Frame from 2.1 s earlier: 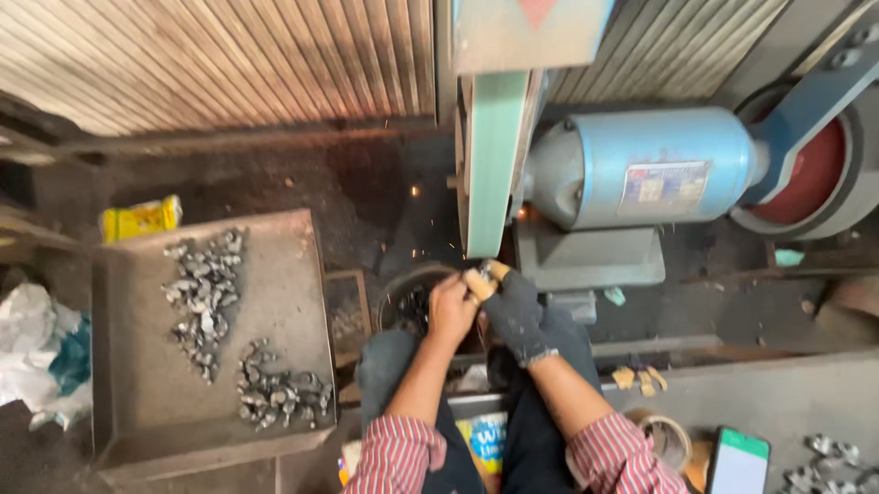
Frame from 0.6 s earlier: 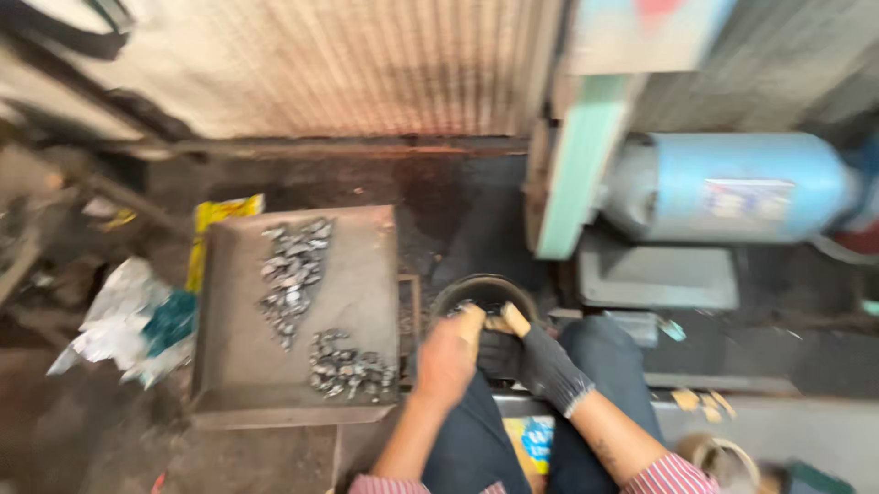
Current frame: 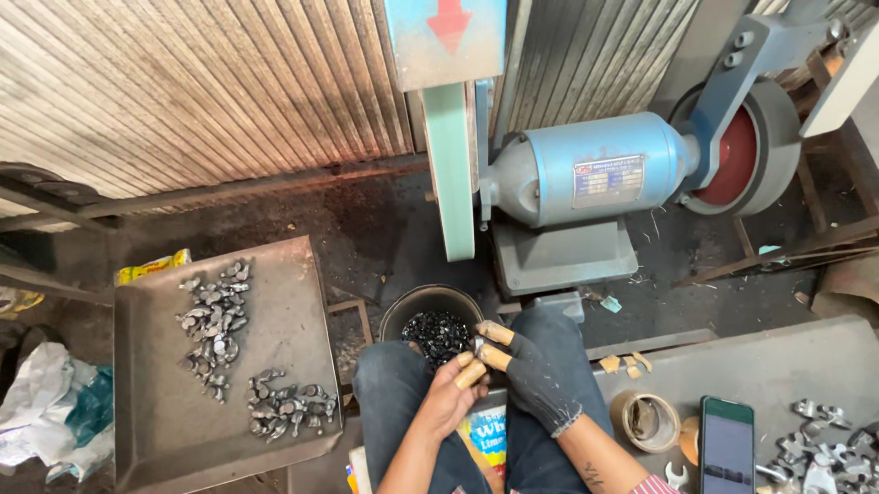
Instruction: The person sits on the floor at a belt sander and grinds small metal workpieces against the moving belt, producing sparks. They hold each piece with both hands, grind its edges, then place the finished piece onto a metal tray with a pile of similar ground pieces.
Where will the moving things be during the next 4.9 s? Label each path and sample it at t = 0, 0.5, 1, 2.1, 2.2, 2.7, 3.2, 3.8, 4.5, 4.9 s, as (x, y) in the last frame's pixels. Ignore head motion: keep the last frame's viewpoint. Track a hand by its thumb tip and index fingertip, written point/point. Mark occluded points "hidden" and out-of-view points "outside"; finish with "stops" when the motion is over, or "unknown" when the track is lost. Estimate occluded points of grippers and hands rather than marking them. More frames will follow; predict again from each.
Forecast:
small metal workpiece: (477, 344) (459, 275) (461, 316) (466, 267) (463, 266) (468, 278) (451, 266) hidden hidden hidden
left hand: (479, 364)/(485, 360) (459, 271)/(469, 270) (472, 323)/(467, 320) (472, 293)/(473, 290) (472, 287)/(471, 283) (467, 298)/(462, 285) (439, 245)/(441, 241) (283, 350)/(283, 339) (489, 352)/(498, 351) (479, 345)/(487, 339)
right hand: (486, 349)/(478, 330) (444, 278)/(444, 280) (472, 310)/(477, 284) (468, 276)/(461, 280) (463, 270)/(463, 271) (458, 282)/(456, 291) (447, 277)/(436, 265) (428, 343)/(433, 312) (487, 334)/(483, 305) (475, 340)/(495, 299)

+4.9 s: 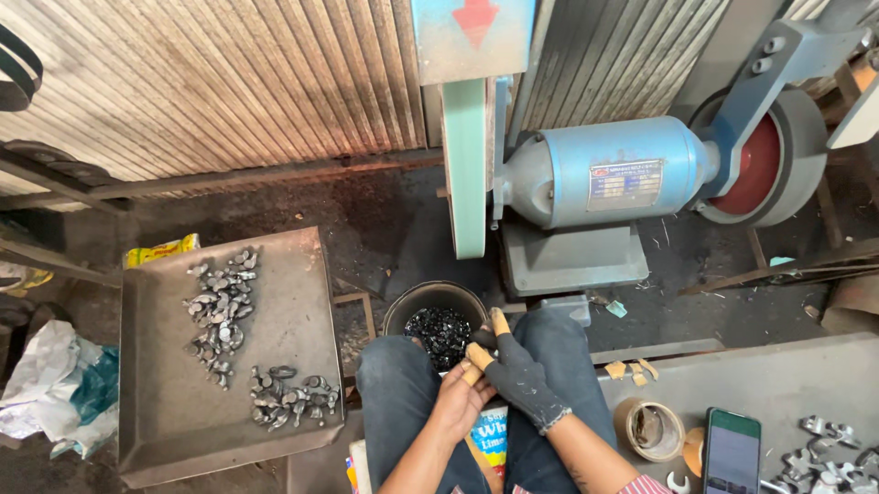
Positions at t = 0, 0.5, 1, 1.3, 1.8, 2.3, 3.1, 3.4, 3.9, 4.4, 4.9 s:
small metal workpiece: (475, 360) (461, 354) (446, 348) (447, 350) (471, 307) (471, 287) (449, 276) (467, 307) (467, 283) (464, 288) (442, 270)
left hand: (479, 357)/(487, 351) (479, 367)/(485, 357) (449, 369)/(459, 361) (448, 370)/(456, 363) (471, 326)/(482, 329) (474, 295)/(482, 296) (440, 266)/(442, 256) (480, 315)/(470, 315) (477, 301)/(475, 301) (463, 294)/(462, 282) (431, 264)/(425, 252)
right hand: (475, 352)/(497, 311) (473, 349)/(478, 324) (466, 347)/(458, 328) (467, 347)/(457, 329) (477, 332)/(461, 315) (458, 308)/(454, 293) (439, 303)/(434, 282) (474, 310)/(476, 296) (469, 278)/(467, 279) (471, 289)/(461, 285) (452, 294)/(431, 270)

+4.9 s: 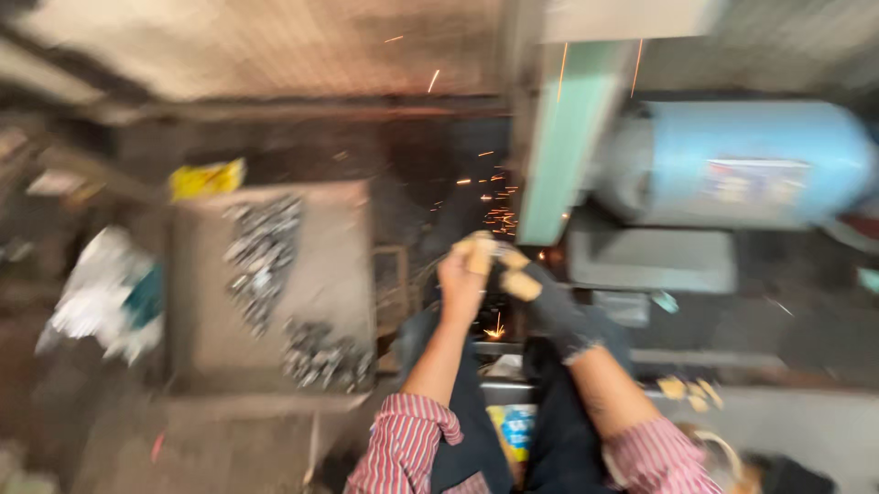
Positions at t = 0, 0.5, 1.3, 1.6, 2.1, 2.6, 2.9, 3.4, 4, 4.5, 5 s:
small metal workpiece: hidden hidden (535, 284) (528, 260) (524, 297) (510, 261) (510, 273) (486, 248) (523, 255) (521, 275) (506, 242)
left hand: (485, 241)/(480, 225) (324, 306)/(318, 299) (538, 298)/(550, 306) (509, 263)/(516, 258) (521, 309)/(518, 293) (514, 284)/(505, 258) (515, 292)/(506, 266) (481, 255)/(484, 253) (534, 273)/(534, 274) (526, 287)/(533, 275) (501, 228)/(498, 212)
right hand: (507, 281)/(484, 247) (465, 340)/(472, 306) (541, 309)/(521, 289) (505, 257)/(511, 257) (528, 289)/(535, 281) (521, 255)/(503, 261) (519, 277)/(501, 276) (479, 298)/(483, 255) (525, 258)/(519, 270) (532, 267)/(515, 261) (495, 268)/(490, 247)

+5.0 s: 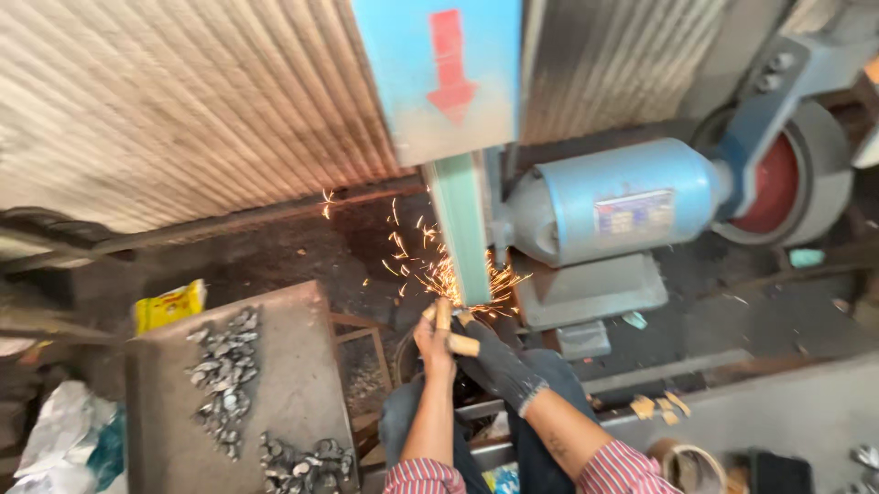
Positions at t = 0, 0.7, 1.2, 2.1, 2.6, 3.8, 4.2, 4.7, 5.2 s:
small metal workpiece: hidden (260, 397) (485, 395) (480, 318) (485, 368) (472, 311) (484, 318) (463, 311) hidden
left hand: (446, 296)/(442, 281) (278, 393)/(273, 381) (494, 399)/(503, 397) (464, 317)/(470, 318) (485, 383)/(477, 368) (494, 328)/(489, 324) (495, 328)/(486, 325) (456, 305)/(458, 299) (374, 364)/(362, 355)
right hand: (449, 335)/(442, 315) (442, 419)/(436, 383) (503, 413)/(485, 406) (462, 324)/(465, 326) (483, 381)/(487, 355) (480, 320)/(474, 323) (474, 325)/(482, 320) (471, 322)/(457, 312) (460, 360)/(473, 329)

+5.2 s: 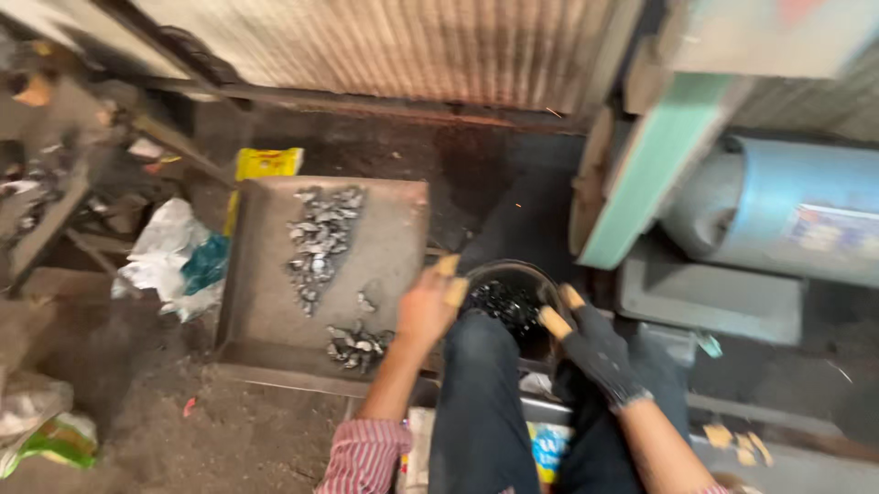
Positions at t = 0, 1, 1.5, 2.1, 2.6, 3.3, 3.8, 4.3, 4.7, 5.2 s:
small metal workpiece: (365, 301) (589, 284) (589, 310) (575, 279) (563, 319) (586, 282) (573, 276) (547, 275) hidden hidden
small metal workpiece: hidden hidden hidden hidden hidden hidden hidden hidden (361, 317) (563, 339)
left hand: (457, 284)/(447, 271) (580, 303)/(588, 312) (571, 311)/(579, 316) (564, 283)/(564, 267) (566, 328)/(561, 318) (582, 303)/(575, 297) (562, 269)/(561, 259) (526, 282)/(516, 252) (367, 319)/(352, 305) (567, 350)/(565, 328)
right hand: (548, 314)/(568, 289) (574, 313)/(565, 287) (561, 341)/(570, 295) (578, 297)/(558, 280) (567, 321)/(571, 309) (576, 286)/(586, 281) (575, 285)/(561, 278) (552, 310)/(556, 296) (509, 345)/(518, 311) (573, 350)/(565, 335)

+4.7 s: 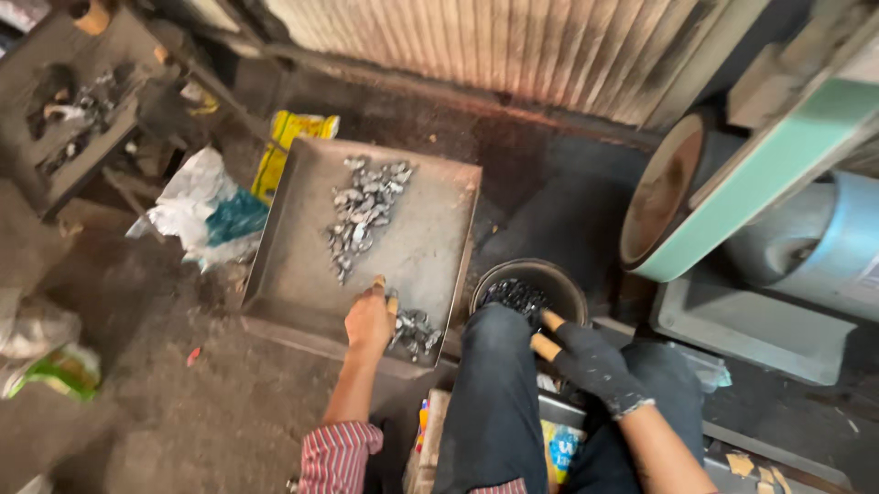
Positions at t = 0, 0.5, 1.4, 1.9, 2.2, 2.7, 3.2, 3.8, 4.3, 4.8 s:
small metal workpiece: (389, 292) (596, 345) (623, 319) (618, 318) (605, 272) (625, 290) (629, 290) (613, 271) hidden hidden
left hand: (394, 295)/(381, 279) (598, 356)/(598, 334) (608, 332)/(612, 334) (618, 330)/(616, 300) (597, 258)/(599, 248) (630, 318)/(629, 311) (632, 307)/(621, 300) (613, 255)/(613, 246) (445, 277)/(430, 264) (566, 327)/(561, 299)
right hand: (539, 342)/(550, 310) (608, 357)/(598, 341) (609, 348)/(621, 303) (629, 322)/(613, 314) (592, 299)/(587, 268) (624, 305)/(618, 295) (618, 289)/(627, 285) (613, 285)/(597, 265) (566, 334)/(579, 309) (588, 320)/(575, 313)

